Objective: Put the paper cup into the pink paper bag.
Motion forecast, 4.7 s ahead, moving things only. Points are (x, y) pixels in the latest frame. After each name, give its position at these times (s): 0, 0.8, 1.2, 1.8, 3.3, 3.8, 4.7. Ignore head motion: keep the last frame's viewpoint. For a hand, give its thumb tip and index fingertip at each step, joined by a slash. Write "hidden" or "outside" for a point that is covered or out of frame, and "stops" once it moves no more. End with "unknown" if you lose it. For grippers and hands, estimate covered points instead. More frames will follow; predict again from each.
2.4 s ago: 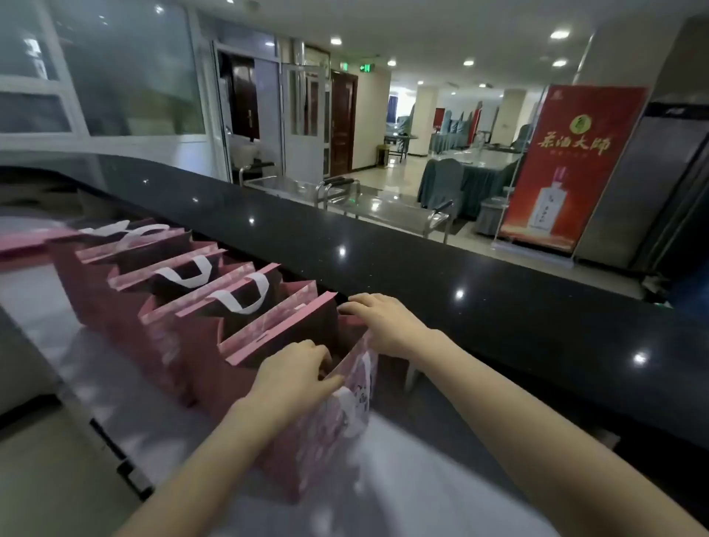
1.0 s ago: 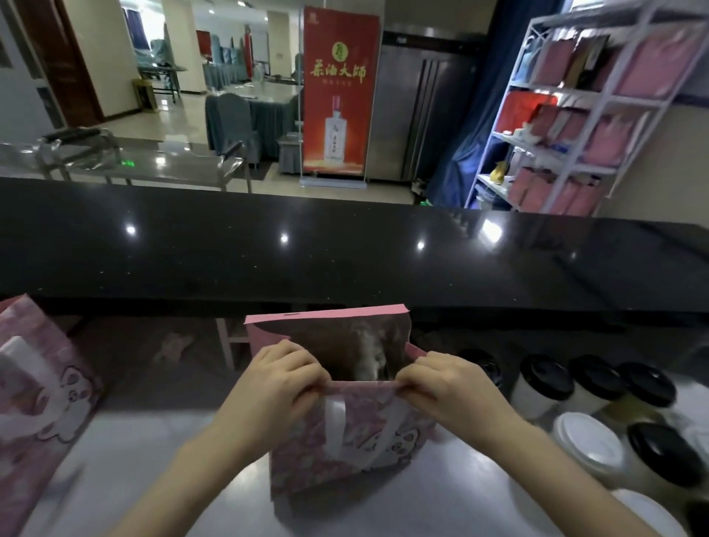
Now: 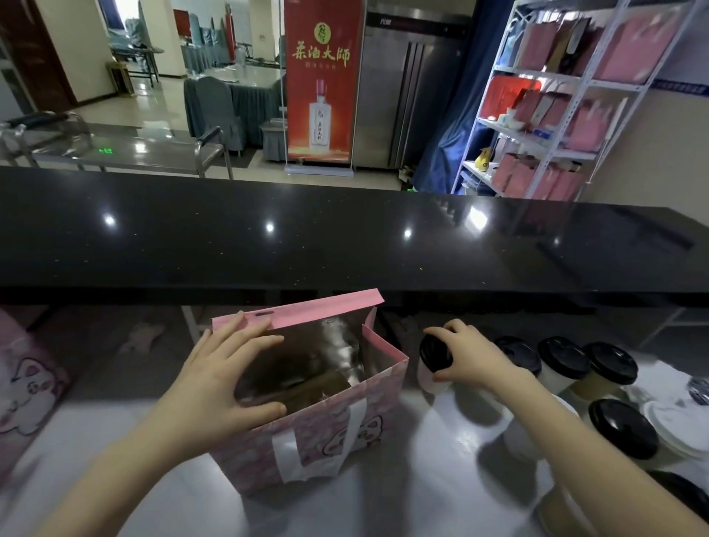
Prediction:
pink paper bag with cat print: (310, 399) (318, 400) (326, 401) (342, 418) (324, 405) (327, 406) (333, 413)
white paper cup with black lid: (435, 363) (300, 366) (287, 419) (272, 447) hidden hidden hidden
white paper cup with white lid: (532, 432) (532, 432) (532, 432) (532, 432) (541, 432) (521, 425) (345, 377)
left hand: (287, 406)/(285, 333) (260, 415)/(268, 313) (263, 498)/(249, 337) (272, 502)/(263, 344) (358, 402)/(349, 323) (355, 403)/(346, 326) (326, 433)/(304, 327)
right hand: (433, 377)/(426, 327) (302, 393)/(270, 322) (291, 447)/(258, 378) (269, 453)/(246, 424) (522, 433)/(530, 384) (514, 433)/(508, 379) (351, 393)/(316, 343)

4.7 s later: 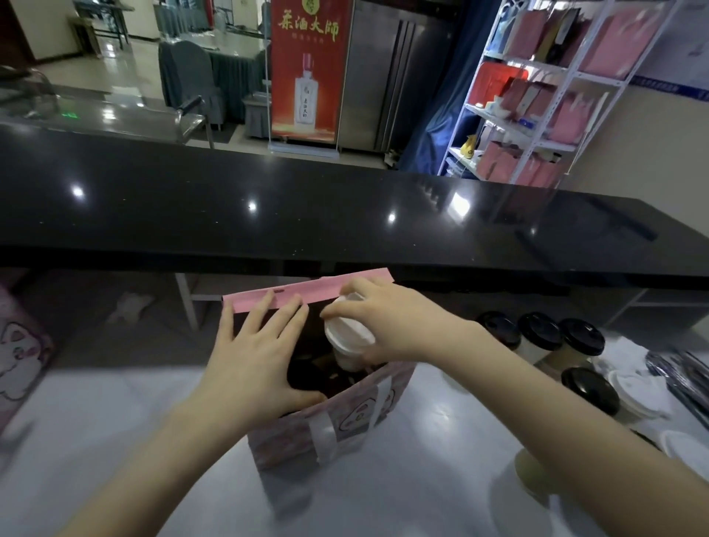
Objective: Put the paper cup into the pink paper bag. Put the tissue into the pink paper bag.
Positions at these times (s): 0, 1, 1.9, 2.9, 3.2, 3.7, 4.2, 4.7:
pink paper bag with cat print: (323, 382) (325, 383) (330, 381) (345, 362) stops
white paper cup with white lid: (350, 335) (342, 372) (346, 366) (390, 339) stops
white tissue: (624, 358) (624, 358) (624, 358) (624, 358) (624, 358) (624, 358) (624, 358) (611, 351)
left hand: (329, 390)/(306, 292) (330, 429)/(301, 304) (333, 355)/(304, 286) (410, 386)/(411, 369) (584, 459)/(592, 440) (693, 393)/(688, 382) (654, 357)/(636, 338) (613, 354)/(593, 340)
right hand: (351, 354)/(318, 307) (353, 388)/(323, 340) (335, 362)/(329, 328) (519, 379)/(514, 359) outside/(702, 455) outside (699, 370)/(688, 355) (625, 355)/(614, 336)

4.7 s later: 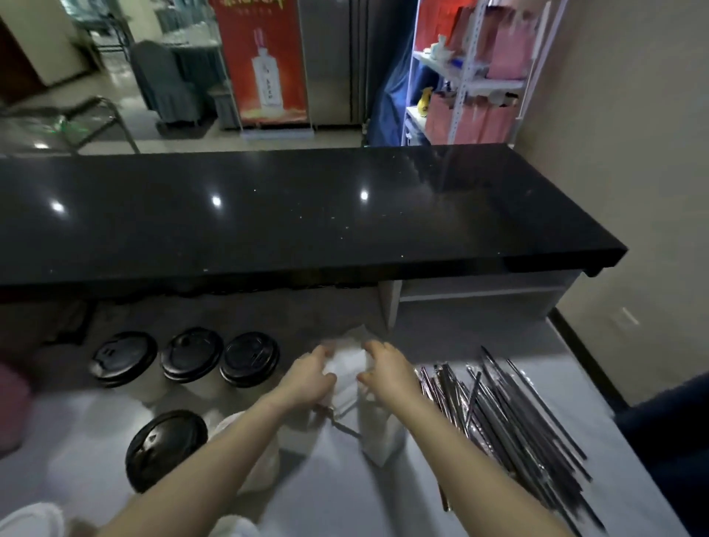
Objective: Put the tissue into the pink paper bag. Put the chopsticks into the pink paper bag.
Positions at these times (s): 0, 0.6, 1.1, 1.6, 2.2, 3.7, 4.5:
white tissue: (347, 368) (355, 366) (266, 340) outside outside hidden hidden
left hand: (328, 374)/(328, 352) (359, 380)/(354, 357) (256, 335)/(236, 302) outside outside (394, 399)/(384, 401) (452, 410)/(454, 400)
right hand: (359, 373)/(364, 345) (364, 355)/(364, 351) (264, 325)/(265, 317) outside outside (465, 447)/(476, 447) (517, 443)/(508, 442)

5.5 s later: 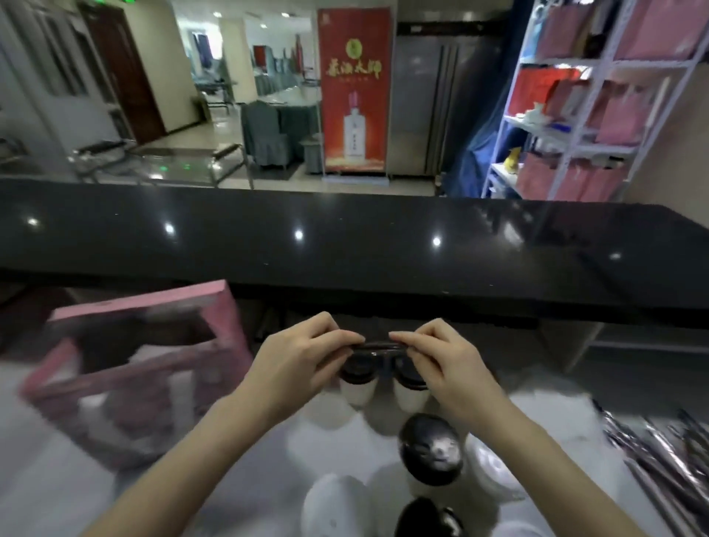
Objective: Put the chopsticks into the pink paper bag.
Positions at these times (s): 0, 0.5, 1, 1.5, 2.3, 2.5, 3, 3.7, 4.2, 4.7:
pink paper bag with cat print: (144, 376) (144, 376) (144, 376) (141, 367) (131, 368) (129, 369) (132, 378) (122, 381) (121, 385) (122, 377)
wrapped dark chopsticks: (377, 347) (97, 340) (112, 353) hidden hidden hidden hidden hidden hidden hidden
left hand: (349, 350)/(360, 337) (82, 353)/(71, 337) (70, 384)/(49, 327) (75, 342)/(67, 277) (92, 324)/(88, 304) (87, 328)/(70, 322) (79, 351)/(81, 343) (116, 337)/(129, 326) (133, 335)/(141, 329) (94, 337)/(107, 323)
right hand: (412, 350)/(393, 334) (133, 333)/(118, 326) (160, 334)/(145, 307) (182, 341)/(181, 290) (191, 332)/(179, 314) (197, 328)/(182, 311) (191, 343)/(191, 333) (158, 335)/(157, 326) (141, 334)/(140, 331) (186, 331)/(178, 325)

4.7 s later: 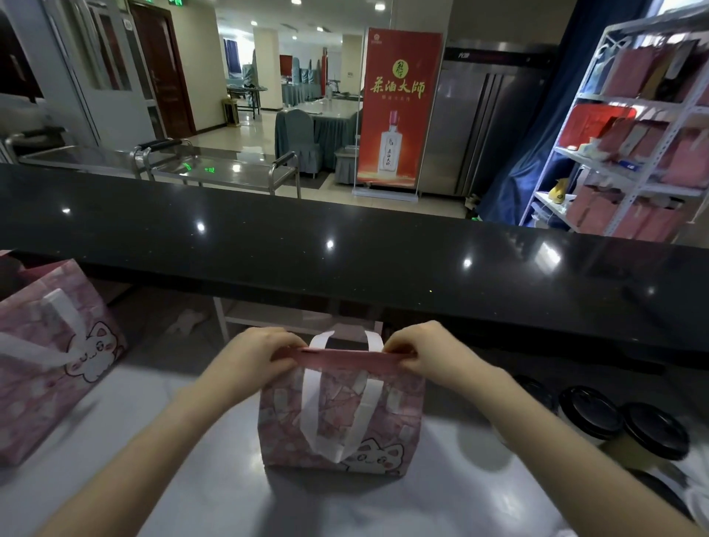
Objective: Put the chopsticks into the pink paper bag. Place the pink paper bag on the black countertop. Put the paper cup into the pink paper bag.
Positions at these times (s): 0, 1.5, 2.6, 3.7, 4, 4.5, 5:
pink paper bag with cat print: (341, 407) (346, 437) (443, 282) (444, 227) stops
pink paper bag with cat print: (50, 352) (50, 352) (50, 352) (50, 352) (50, 352) outside outside
left hand: (299, 361)/(307, 346) (296, 533)/(294, 449) (400, 363)/(383, 294) (310, 319)/(319, 300) (126, 404)/(136, 396) outside outside
right hand: (395, 362)/(382, 354) outside/(382, 465) (456, 385)/(488, 295) (397, 306)/(394, 271) (257, 349)/(234, 332) (17, 331)/outside (31, 313)/(24, 313)

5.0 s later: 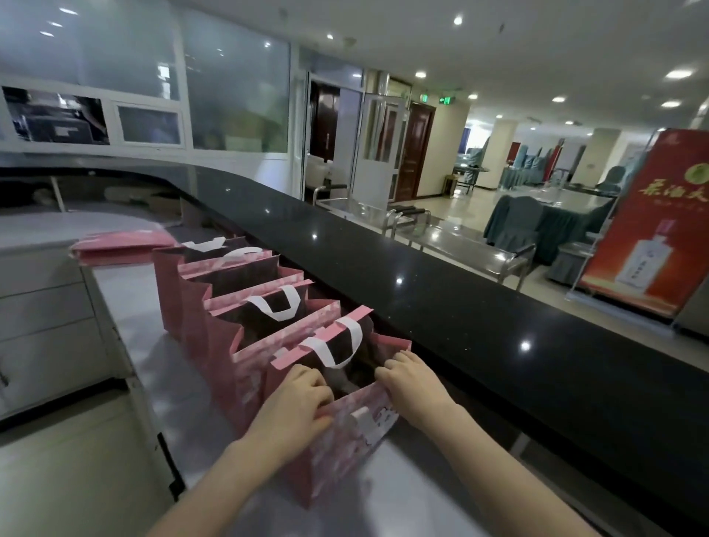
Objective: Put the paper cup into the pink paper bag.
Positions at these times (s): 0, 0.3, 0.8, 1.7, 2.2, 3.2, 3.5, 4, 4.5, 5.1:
pink paper bag with cat print: (338, 412) (387, 457) outside outside outside outside outside outside outside outside
left hand: (337, 412)/(335, 404) (368, 467)/(369, 460) outside outside outside outside outside outside outside outside
right hand: (384, 386)/(377, 381) (449, 457)/(438, 452) outside unknown

